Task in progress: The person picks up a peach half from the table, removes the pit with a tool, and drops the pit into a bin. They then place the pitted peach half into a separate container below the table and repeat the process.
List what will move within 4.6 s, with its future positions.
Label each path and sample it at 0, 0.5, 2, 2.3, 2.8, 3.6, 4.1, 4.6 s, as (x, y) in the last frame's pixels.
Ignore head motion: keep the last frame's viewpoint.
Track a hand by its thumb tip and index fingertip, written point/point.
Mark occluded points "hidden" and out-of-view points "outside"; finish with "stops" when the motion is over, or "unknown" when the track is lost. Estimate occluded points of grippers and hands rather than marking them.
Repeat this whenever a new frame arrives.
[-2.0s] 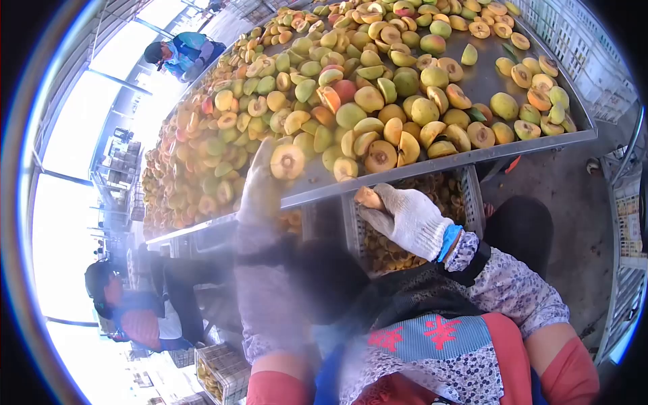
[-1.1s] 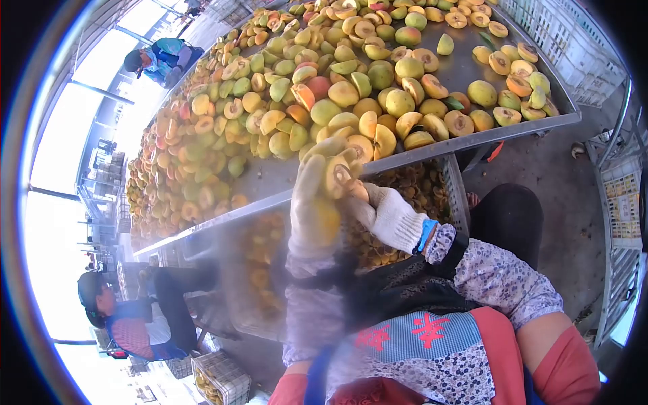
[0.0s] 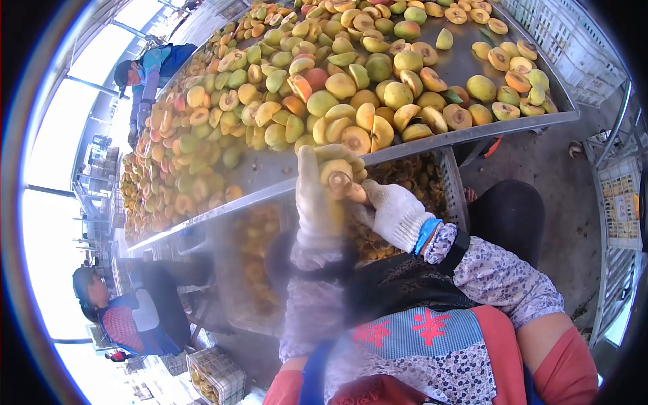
wooden-handled pitting tool: (354, 191) (360, 194) (344, 208) (374, 222) (364, 199) (348, 174) (349, 185) (349, 182)
yellow peach half: (336, 177) (341, 185) (333, 193) (233, 207) hidden hidden hidden hidden
yellow peach half: (317, 158) (317, 158) (317, 158) (317, 158) (317, 151) (322, 161) (330, 175) (334, 169)
left hand: (311, 151)/(344, 157) (330, 154)/(350, 153) (311, 149)/(340, 157) (209, 190)/(214, 178) (333, 149)/(304, 138) (300, 148)/(324, 138) (309, 153)/(338, 151) (307, 149)/(332, 145)
right hand: (353, 204)/(361, 199) (358, 209)/(368, 203) (343, 221)/(357, 250) (376, 233)/(389, 223) (368, 208)/(378, 206) (344, 188)/(357, 182) (344, 198)/(356, 191) (341, 193)/(345, 196)

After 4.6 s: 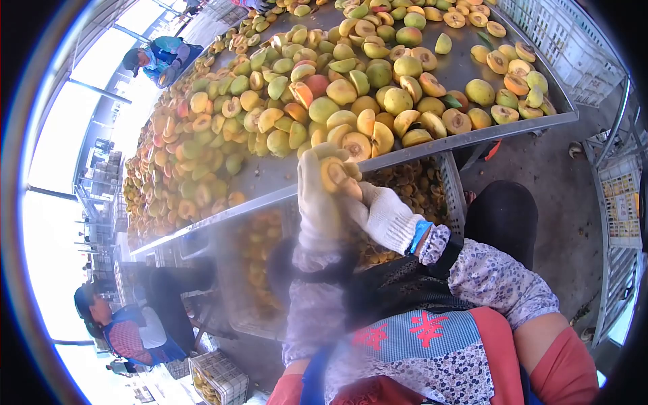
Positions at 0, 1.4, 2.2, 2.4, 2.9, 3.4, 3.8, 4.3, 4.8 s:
wooden-handled pitting tool: (350, 187) (350, 192) (351, 201) (355, 204) (344, 208) (371, 204) (380, 191) (360, 177) (351, 189)
yellow peach half: (335, 175) (335, 182) (336, 186) (344, 188) (334, 196) hidden hidden hidden hidden
orange-fleshed peach half: (308, 155) (308, 155) (308, 155) (308, 155) (308, 155) (308, 155) (304, 146) (317, 157) (333, 175)
left hand: (309, 155)/(333, 151) (305, 157)/(332, 158) (311, 153)/(342, 168) (325, 149)/(352, 175) (304, 159)/(336, 167) (197, 218)/(194, 209) (324, 157)/(304, 137) (289, 136)/(314, 132) (311, 156)/(335, 153)
right hand: (342, 198)/(347, 201) (346, 203)/(350, 204) (344, 212)/(348, 236) (349, 223)/(358, 241) (345, 226)/(353, 258) (371, 218)/(385, 211) (384, 204)/(390, 199) (354, 192)/(366, 185) (345, 202)/(355, 193)

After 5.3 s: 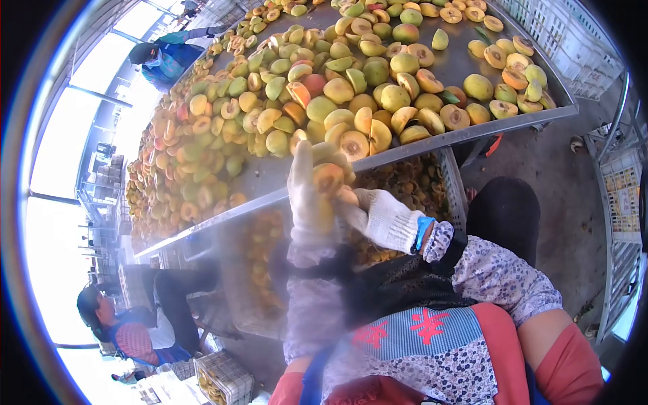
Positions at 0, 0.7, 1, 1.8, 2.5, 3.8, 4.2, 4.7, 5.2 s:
wooden-handled pitting tool: (346, 195) (352, 199) (351, 204) (372, 231) (369, 194) (345, 191) (350, 200) (353, 221) (365, 210)
orange-fleshed peach half: (328, 179) (339, 178) (341, 184) (231, 233) hidden hidden hidden hidden hidden
yellow peach half: (299, 141) (299, 141) (299, 141) (299, 141) (297, 135) (328, 175) (338, 178) (281, 186) hidden
green-yellow peach half: (277, 143) (277, 143) (277, 143) (277, 143) (277, 143) (277, 143) (277, 143) (277, 143) (263, 149)
left hand: (301, 146)/(330, 150) (311, 147)/(335, 148) (329, 149)/(352, 159) (239, 213)/(234, 207) (309, 141)/(294, 127) (298, 151)/(327, 152) (313, 144)/(342, 160) (251, 165)/(270, 155) (278, 149)/(260, 145)
right hand: (340, 208)/(343, 211) (344, 207)/(352, 220) (345, 214)/(359, 240) (374, 242)/(384, 232) (372, 206)/(384, 197) (335, 204)/(334, 205) (340, 212)/(342, 224) (356, 232)/(368, 235) (367, 223)/(382, 214)

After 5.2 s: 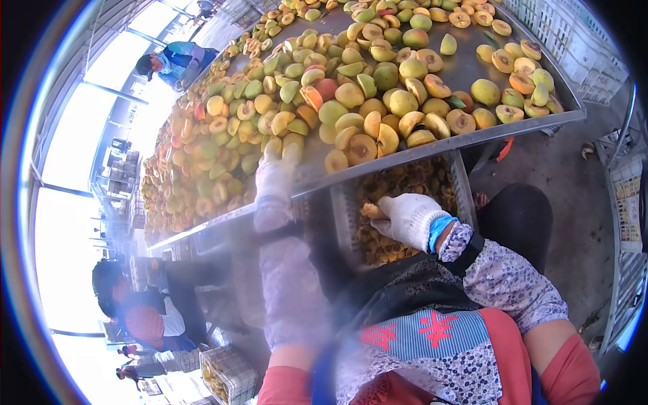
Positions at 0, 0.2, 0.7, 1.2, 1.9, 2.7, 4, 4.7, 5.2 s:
wooden-handled pitting tool: (372, 211) (368, 201) (354, 187) (350, 202) (377, 209) (358, 177) (356, 205) (348, 203) (355, 205)
green-yellow peach half: (275, 150) (279, 148) (334, 176) (331, 180) hidden hidden hidden hidden hidden
green-yellow peach half: (294, 144) (294, 144) (294, 144) (294, 144) (294, 144) (318, 150) (340, 182) (331, 188) (340, 190)
left hand: (290, 150)/(273, 146) (294, 140)/(288, 145) (307, 150)/(342, 152) (298, 159)/(339, 164) (248, 210)/(241, 210) (293, 135)/(312, 135) (338, 159)/(354, 175) (314, 159)/(344, 171) (326, 160)/(354, 170)
right hand: (373, 223)/(388, 215) (372, 214)/(385, 204) (353, 202)/(364, 195) (343, 213)/(345, 228) (380, 223)/(394, 214) (357, 195)/(366, 183) (347, 218)/(351, 226) (348, 211)/(362, 245) (356, 209)/(372, 247)

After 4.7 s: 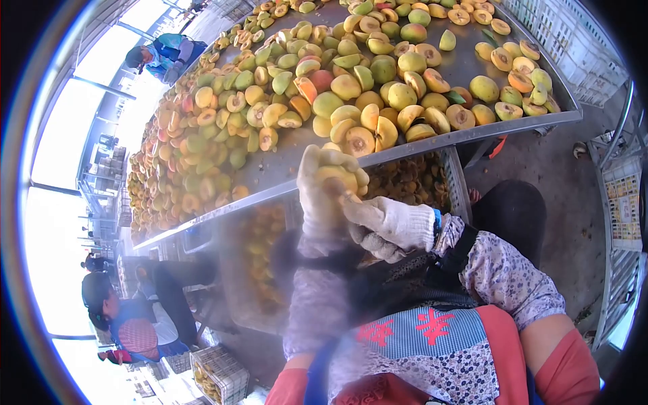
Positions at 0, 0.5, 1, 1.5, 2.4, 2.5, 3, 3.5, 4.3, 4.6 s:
wooden-handled pitting tool: (348, 198) (356, 200) (351, 203) (391, 215) (372, 195) (372, 195) (362, 166) (358, 181) (358, 194) (358, 193)
green-yellow peach half: (336, 181) (347, 182) (342, 187) (225, 232) hidden hidden hidden hidden hidden hidden
yellow peach half: (322, 126) (322, 126) (322, 126) (322, 126) (318, 126) (318, 126) (321, 141) (340, 166) (345, 171) (346, 171)
left hand: (312, 151)/(343, 165) (326, 152)/(355, 163) (318, 154)/(345, 163) (208, 211)/(215, 200) (319, 137)/(305, 127) (322, 135)/(308, 122) (294, 121)/(316, 115) (309, 142)/(338, 141) (318, 139)/(349, 153) (319, 139)/(348, 154)
right hand: (348, 206)/(363, 242) (357, 205)/(373, 245) (356, 207)/(365, 243) (389, 227)/(404, 221) (374, 208)/(388, 201) (373, 208)/(387, 200) (361, 184)/(370, 170) (355, 197)/(367, 193) (349, 208)/(356, 229) (351, 205)/(355, 232)

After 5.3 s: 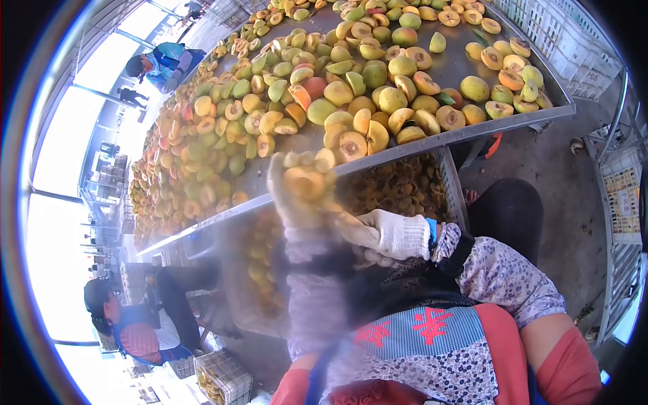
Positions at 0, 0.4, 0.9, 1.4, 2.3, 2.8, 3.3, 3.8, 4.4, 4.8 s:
wooden-handled pitting tool: (346, 219) (372, 197) (368, 192) (356, 175) (347, 195) (348, 196) (347, 207) (343, 211) (373, 207) (382, 186)
orange-fleshed peach half: (351, 147) (351, 147) (322, 136) (312, 173) (324, 185) (327, 188) (328, 192) (337, 197) hidden hidden
small yellow peach half: (325, 159) (325, 159) (325, 159) (325, 159) (325, 159) (325, 159) (325, 159) (325, 159) (325, 159) (343, 141)
left hand: (275, 160)/(292, 166) (242, 173)/(239, 173) (317, 124)/(316, 125) (297, 162)/(308, 149) (292, 161)/(327, 158) (303, 162)/(337, 167) (294, 161)/(330, 164) (314, 159)/(345, 179) (215, 205)/(214, 206) (351, 139)/(343, 125)
right hand: (347, 225)/(354, 249) (371, 209)/(385, 205) (373, 209)/(383, 202) (353, 194)/(360, 217) (344, 208)/(359, 205) (347, 209)/(362, 206) (339, 218)/(342, 223) (348, 216)/(357, 255) (377, 223)/(392, 217) (383, 198)/(397, 193)

